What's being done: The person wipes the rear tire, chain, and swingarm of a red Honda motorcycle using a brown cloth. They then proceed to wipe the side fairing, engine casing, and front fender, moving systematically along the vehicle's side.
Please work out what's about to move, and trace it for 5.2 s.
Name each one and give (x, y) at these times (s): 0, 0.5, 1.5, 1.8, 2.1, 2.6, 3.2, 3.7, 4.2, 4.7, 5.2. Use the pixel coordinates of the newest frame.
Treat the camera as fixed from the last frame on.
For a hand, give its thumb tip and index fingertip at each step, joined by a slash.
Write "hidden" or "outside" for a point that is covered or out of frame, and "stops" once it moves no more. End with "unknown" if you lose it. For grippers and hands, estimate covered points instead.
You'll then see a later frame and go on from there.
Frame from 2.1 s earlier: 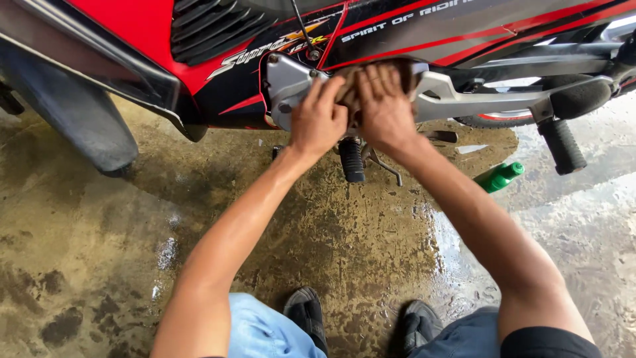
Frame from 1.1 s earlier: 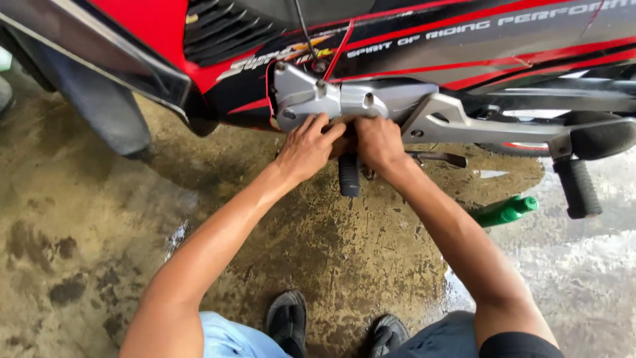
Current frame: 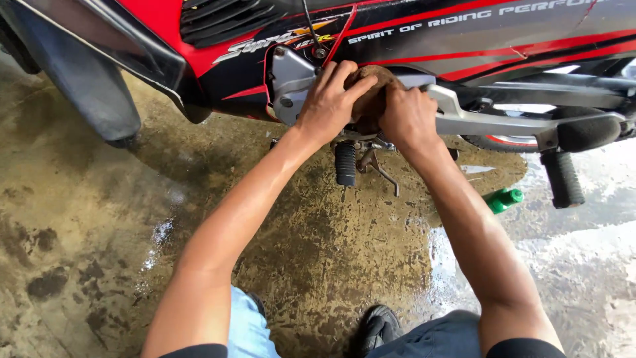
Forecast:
brown cloth: (370, 93) (347, 85) (304, 106) (300, 102) (325, 109) (313, 109) (290, 109) (319, 101) (333, 98) (292, 111) (317, 103)
left hand: (346, 88)/(374, 75) (331, 79)/(346, 69) (294, 112)/(309, 96) (298, 100)/(306, 75) (346, 122)/(350, 102) (326, 126)/(339, 101) (303, 128)/(311, 103) (329, 108)/(333, 85) (346, 96)/(356, 79) (297, 125)/(315, 121) (333, 115)/(347, 107)
right hand: (394, 104)/(397, 92) (362, 106)/(367, 78) (325, 132)/(312, 115) (330, 110)/(310, 94) (367, 109)/(383, 88) (370, 104)/(383, 82) (371, 119)/(379, 72) (384, 123)/(382, 73) (379, 118)/(378, 73) stops

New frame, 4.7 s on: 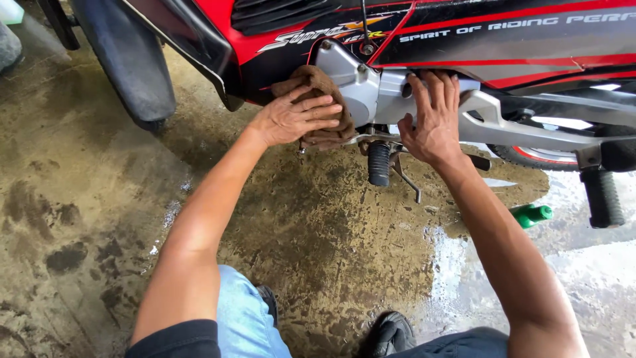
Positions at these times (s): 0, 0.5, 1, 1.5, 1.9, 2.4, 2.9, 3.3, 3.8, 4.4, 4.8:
brown cloth: (316, 107) (343, 101) (343, 99) (385, 118) (359, 92) (503, 36) (444, 49) (436, 45) (513, 34) (373, 82) (339, 40)
left hand: (320, 122)/(339, 119) (358, 114)/(374, 106) (341, 107)/(359, 95) (372, 126)/(360, 108) (351, 89)/(366, 70) (354, 81)/(351, 39) (363, 110)/(350, 39) (361, 108)/(353, 38) (360, 107)/(349, 39) (271, 88)/(266, 46) (242, 74)/(235, 38)
right hand: (408, 118)/(409, 75) (410, 118)/(411, 76) (370, 131)/(381, 100) (400, 118)/(406, 95) (355, 125)/(359, 76) (453, 48)/(460, 23) (423, 71)/(411, 50) (424, 68)/(396, 42) (458, 48)/(464, 21) (365, 104)/(347, 75) (338, 70)/(304, 41)

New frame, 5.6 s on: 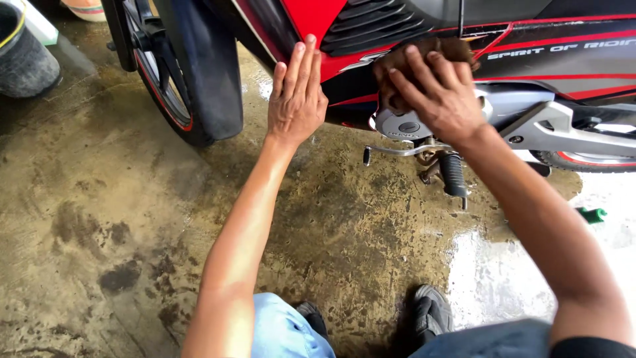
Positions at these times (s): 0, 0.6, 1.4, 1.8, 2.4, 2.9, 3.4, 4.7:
brown cloth: (422, 72) (417, 70) (357, 102) (357, 94) (355, 111) (344, 117) (352, 115) (335, 91)
left hand: (322, 78)/(319, 44) (325, 112)/(329, 60) (319, 120)/(311, 71) (306, 130)/(305, 100) (300, 146)/(303, 111) (303, 139)/(318, 109) (300, 98)/(302, 61) (304, 93)/(304, 49)
right hand: (413, 97)/(390, 69) (418, 98)/(387, 79) (366, 120)/(344, 116) (345, 117)/(341, 108) (356, 132)/(344, 125) (342, 144)/(335, 138) (363, 132)/(349, 125) (336, 108)/(341, 77)

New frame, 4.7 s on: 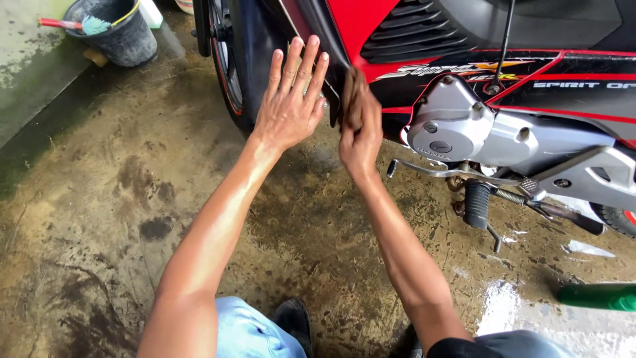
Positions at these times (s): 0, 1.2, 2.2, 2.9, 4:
brown cloth: (352, 97) (332, 142) (329, 79) (297, 26) outside
left hand: (323, 96)/(326, 52) (329, 100)/(329, 56) (311, 58)/(284, 8) (275, 61)/outside (275, 37)/outside
right hand: (352, 115)/(359, 84) (334, 143)/(329, 134) (336, 108)/(326, 63) (319, 66)/(290, 5) (298, 32)/outside

